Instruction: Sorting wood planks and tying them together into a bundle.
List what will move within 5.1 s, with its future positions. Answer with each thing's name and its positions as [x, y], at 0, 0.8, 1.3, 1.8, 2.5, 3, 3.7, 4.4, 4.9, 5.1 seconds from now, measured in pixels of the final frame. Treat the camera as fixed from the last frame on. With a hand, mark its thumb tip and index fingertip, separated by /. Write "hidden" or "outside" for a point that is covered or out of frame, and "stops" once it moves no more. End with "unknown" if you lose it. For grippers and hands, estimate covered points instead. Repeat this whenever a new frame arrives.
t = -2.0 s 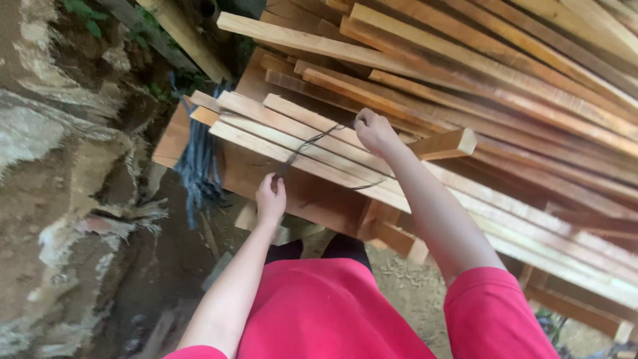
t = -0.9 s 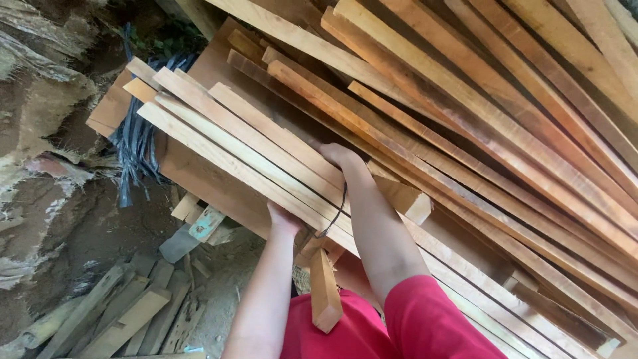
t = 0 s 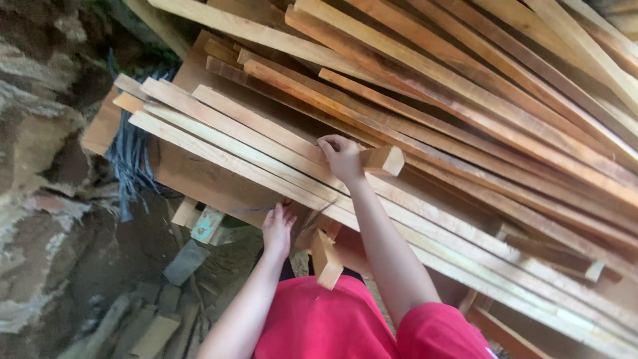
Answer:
black plastic tie strip: [319, 211] [293, 177] [315, 159] [322, 148] [321, 151] [315, 158] [322, 160] [322, 157] [324, 158] [318, 155]
left hand: [278, 202]/[285, 207] [285, 204]/[281, 215] [312, 172]/[305, 178] [322, 155]/[322, 167] [332, 153]/[326, 156] [333, 139]/[329, 146] [319, 175]/[317, 170] [325, 156]/[326, 158] [330, 153]/[332, 153] [324, 150]/[325, 152]
right hand: [321, 145]/[319, 141] [317, 151]/[319, 147] [317, 142]/[316, 147] [337, 149]/[329, 135] [326, 145]/[324, 143] [319, 156]/[321, 161] [331, 143]/[331, 153] [336, 143]/[330, 145] [335, 136]/[329, 140] [329, 156]/[320, 152]

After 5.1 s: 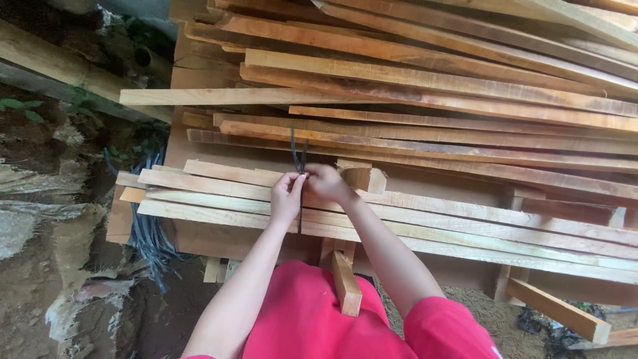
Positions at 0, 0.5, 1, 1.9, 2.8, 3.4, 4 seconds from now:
right hand: [310, 182]/[300, 180] [305, 175]/[303, 174] [306, 178]/[303, 175] [314, 179]/[307, 170] [305, 180]/[310, 185] [309, 174]/[310, 180] [310, 169]/[310, 172]

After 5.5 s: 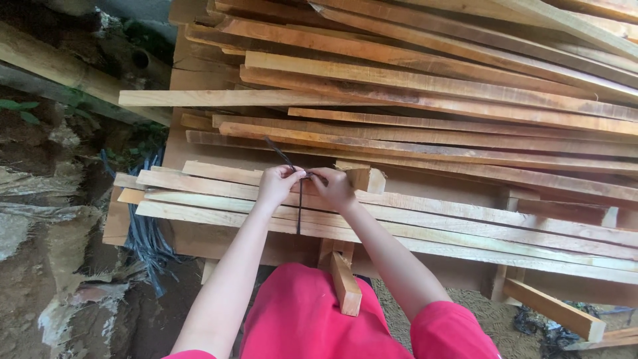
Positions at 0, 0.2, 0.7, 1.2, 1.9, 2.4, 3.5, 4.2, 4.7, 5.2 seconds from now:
black plastic tie strip: [301, 185] [301, 186] [302, 186] [305, 188] [301, 189] [300, 186] [299, 190] [302, 183] [312, 185] [314, 189]
left hand: [302, 176]/[301, 171] [303, 174]/[302, 170] [298, 177]/[306, 178] [307, 199]/[303, 209] [307, 198]/[304, 205] [300, 159]/[303, 179] [291, 201]/[293, 182] [305, 166]/[303, 179] [316, 197]/[311, 201] [315, 198]/[313, 200]
right hand: [314, 177]/[309, 173] [313, 179]/[311, 178] [311, 161]/[313, 169] [309, 160]/[319, 153] [303, 177]/[318, 185] [305, 172]/[305, 173] [304, 170]/[309, 173] [306, 169]/[307, 171] [307, 164]/[309, 168] [305, 174]/[305, 175]

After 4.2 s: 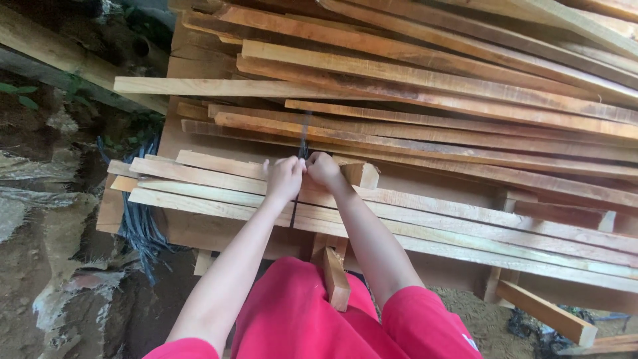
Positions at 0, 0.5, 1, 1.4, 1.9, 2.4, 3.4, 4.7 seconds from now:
left hand: [304, 160]/[301, 174] [313, 192]/[308, 196] [312, 193]/[311, 195] [308, 191]/[312, 191] [314, 189]/[309, 195] [313, 192]/[310, 194] [301, 175]/[304, 187] [308, 188]/[305, 195]

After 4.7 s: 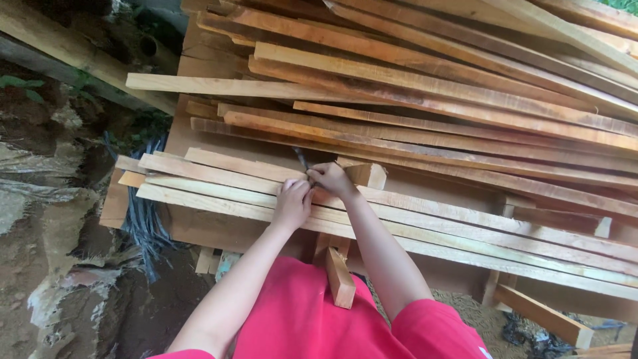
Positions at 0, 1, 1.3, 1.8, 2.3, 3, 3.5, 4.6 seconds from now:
left hand: [314, 191]/[310, 198] [315, 193]/[310, 198] [313, 192]/[314, 189] [312, 188]/[307, 198] [309, 191]/[309, 201] [301, 146]/[296, 147] [298, 168]/[301, 167] [302, 170]/[302, 169]
right hand: [308, 175]/[308, 175] [323, 138]/[317, 157] [310, 174]/[316, 185] [304, 171]/[308, 172] [306, 167]/[309, 166] [303, 166]/[302, 167] [307, 166]/[305, 166] [308, 169]/[306, 168]

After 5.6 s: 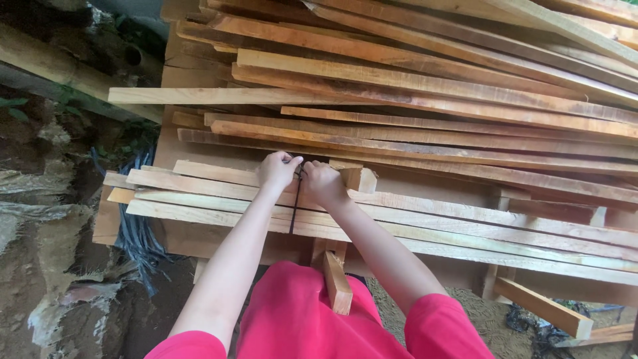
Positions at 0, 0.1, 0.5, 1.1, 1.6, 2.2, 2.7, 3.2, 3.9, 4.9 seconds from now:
black plastic tie strip: hidden hidden hidden hidden hidden hidden [113, 239] [168, 244] [186, 233] [474, 234]
left hand: [300, 160]/[292, 163] [298, 156]/[290, 159] [296, 152]/[288, 153] [271, 187]/[268, 179] [204, 231]/[202, 228] [130, 254]/[119, 253] [122, 252]/[118, 253] [177, 243]/[174, 241] [217, 245]/[222, 241] [441, 224]/[437, 214]
right hand: [304, 173]/[309, 176] [306, 179]/[309, 181] [303, 188]/[311, 191] [300, 192]/[306, 183] [239, 213]/[240, 198] [194, 269]/[198, 259] [186, 260]/[190, 252] [172, 249]/[182, 232] [187, 243]/[200, 241] [476, 243]/[465, 232]

